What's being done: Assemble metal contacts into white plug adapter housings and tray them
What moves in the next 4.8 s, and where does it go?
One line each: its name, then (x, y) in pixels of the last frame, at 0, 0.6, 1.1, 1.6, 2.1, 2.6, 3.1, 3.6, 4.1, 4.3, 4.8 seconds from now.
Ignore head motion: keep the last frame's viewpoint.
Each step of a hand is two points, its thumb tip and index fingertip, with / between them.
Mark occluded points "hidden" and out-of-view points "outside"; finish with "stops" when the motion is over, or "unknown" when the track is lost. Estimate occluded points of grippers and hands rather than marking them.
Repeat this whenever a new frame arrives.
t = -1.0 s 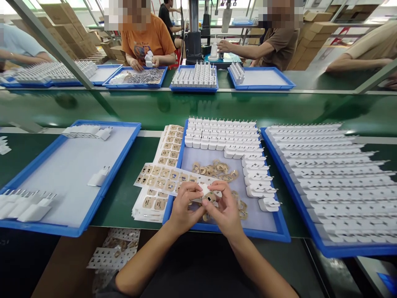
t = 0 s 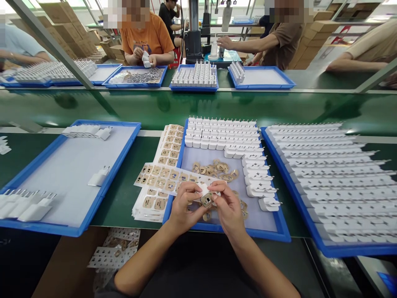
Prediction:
white plug adapter: (206, 193) (206, 193) (142, 177) (79, 211) (77, 216) stops
white plug adapter: (234, 154) (234, 154) (234, 154) (234, 154) (234, 154) (234, 154) (234, 154) (234, 154) (228, 158) (212, 178) (211, 193)
tan square sticker: hidden hidden hidden hidden hidden hidden hidden (211, 205) (217, 202) (220, 208) (214, 220)
left hand: (209, 202)/(203, 198) (207, 200)/(202, 188) (141, 190)/(131, 181) (81, 218)/(68, 221) (177, 198)/(181, 188) (195, 196)/(195, 178) (194, 196)/(195, 178) (223, 165)/(224, 152) (229, 164)/(228, 156) (218, 185)/(212, 168) (213, 204)/(214, 185)
right hand: (214, 194)/(209, 191) (224, 202)/(221, 202) (229, 182)/(226, 175) (225, 185)/(221, 180) (209, 191)/(204, 187) (199, 193)/(196, 188) (201, 192)/(200, 194) (217, 202)/(217, 204) (224, 200)/(224, 202) (226, 204)/(226, 205) (223, 215)/(224, 216)

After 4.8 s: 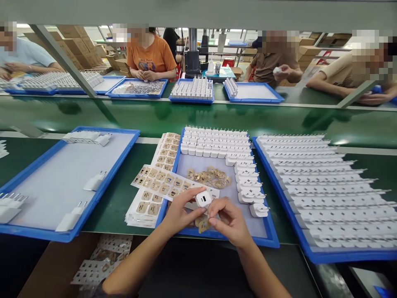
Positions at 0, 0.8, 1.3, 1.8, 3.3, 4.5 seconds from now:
white plug adapter: (203, 199) (204, 205) (204, 205) (203, 205) (200, 203) (195, 197)
tan square sticker: (203, 222) (207, 205) (206, 205) (206, 204) (200, 208) (220, 179)
left hand: (204, 208)/(205, 190) (206, 214)/(208, 195) (206, 215)/(208, 196) (206, 214)/(209, 195) (204, 211)/(204, 202) (196, 205)/(194, 190)
right hand: (211, 217)/(213, 218) (213, 199)/(215, 201) (212, 199)/(213, 200) (208, 197)/(211, 201) (204, 200)/(203, 201) (223, 185)/(221, 181)

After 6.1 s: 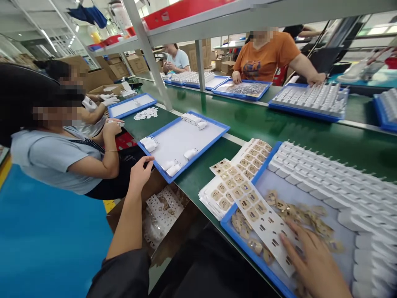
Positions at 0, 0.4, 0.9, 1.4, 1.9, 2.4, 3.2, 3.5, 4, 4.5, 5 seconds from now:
white sheet of tan stickers: (253, 205) (254, 207) (258, 213) (264, 220) (258, 223) (253, 224) (252, 224) (252, 223) (252, 224) (248, 210) (248, 212)
tan square sticker: hidden hidden hidden hidden hidden hidden hidden (305, 245) (317, 240) (328, 256) (346, 271)
left hand: (154, 163)/(156, 159) (169, 166)/(167, 163) (198, 169)/(198, 163) (284, 215)/(296, 216) (291, 230)/(303, 227) (294, 247)/(313, 238) (300, 248)/(315, 240) (298, 246)/(312, 238) (294, 240)/(303, 238) (337, 261)/(339, 254) (346, 262)/(346, 263)

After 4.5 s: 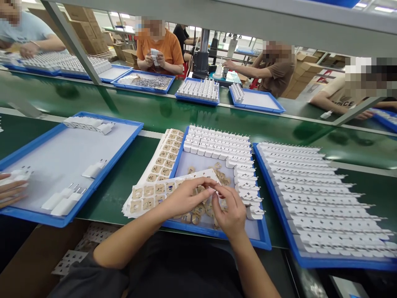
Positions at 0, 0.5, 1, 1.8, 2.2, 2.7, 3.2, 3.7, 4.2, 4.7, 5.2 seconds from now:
white plug adapter: (234, 163) (234, 163) (231, 160) (207, 198) (206, 196) (206, 199) (205, 199) stops
tan square sticker: (212, 190) (219, 193) (221, 204) (214, 211) (211, 207) (209, 200) (208, 199) (207, 199) stops
left hand: (213, 191)/(217, 186) (217, 188)/(220, 188) (234, 165)/(237, 161) (206, 207)/(205, 191) (203, 205)/(206, 188) (205, 206)/(205, 191) (205, 206)/(205, 192) (205, 206)/(205, 192) (205, 205)/(204, 193) (203, 205)/(198, 196) (203, 206)/(201, 199)
right hand: (218, 195)/(215, 187) (224, 195)/(222, 195) (225, 200)/(222, 201) (219, 209)/(218, 210) (215, 201)/(215, 202) (216, 196)/(216, 197) (214, 196)/(214, 197) (212, 196)/(212, 196) (209, 195)/(211, 195) (210, 196)/(206, 192) (209, 193)/(207, 195)

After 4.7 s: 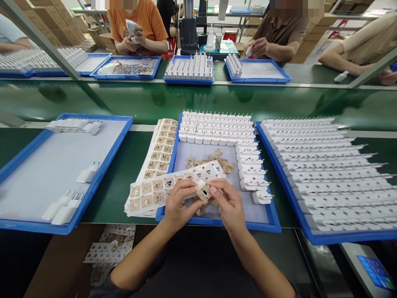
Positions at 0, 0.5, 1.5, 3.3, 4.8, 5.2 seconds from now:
white plug adapter: (204, 191) (203, 191) (203, 191) (44, 201) (40, 209) (40, 209)
left hand: (205, 198)/(198, 190) (205, 199)/(201, 193) (203, 200)/(202, 197) (40, 209)/(25, 212) (193, 189)/(194, 173) (193, 190)/(197, 177)

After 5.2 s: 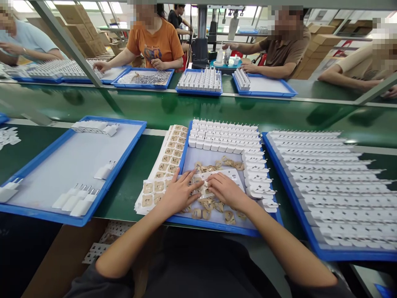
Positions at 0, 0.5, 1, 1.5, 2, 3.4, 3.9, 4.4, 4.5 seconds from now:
white plug adapter: (269, 205) (269, 205) (269, 205) (269, 205) (269, 205) (221, 202) (216, 201) stops
tan square sticker: hidden hidden (209, 182) (213, 189) (230, 200) (231, 227) (230, 235) (221, 206) (217, 203)
left hand: (200, 194)/(204, 181) (200, 196)/(205, 191) (199, 195)/(208, 186) (211, 201)/(214, 184) (221, 198)/(226, 195) (221, 210)/(223, 193) (220, 215)/(220, 186) (216, 208)/(220, 193) (218, 208)/(222, 193)
right hand: (209, 186)/(207, 189) (209, 184)/(209, 187) (214, 183)/(211, 177) (218, 192)/(212, 183) (240, 202)/(238, 203) (238, 218)/(236, 219) (232, 221)/(230, 222) (227, 202)/(226, 202) (225, 200)/(223, 200)

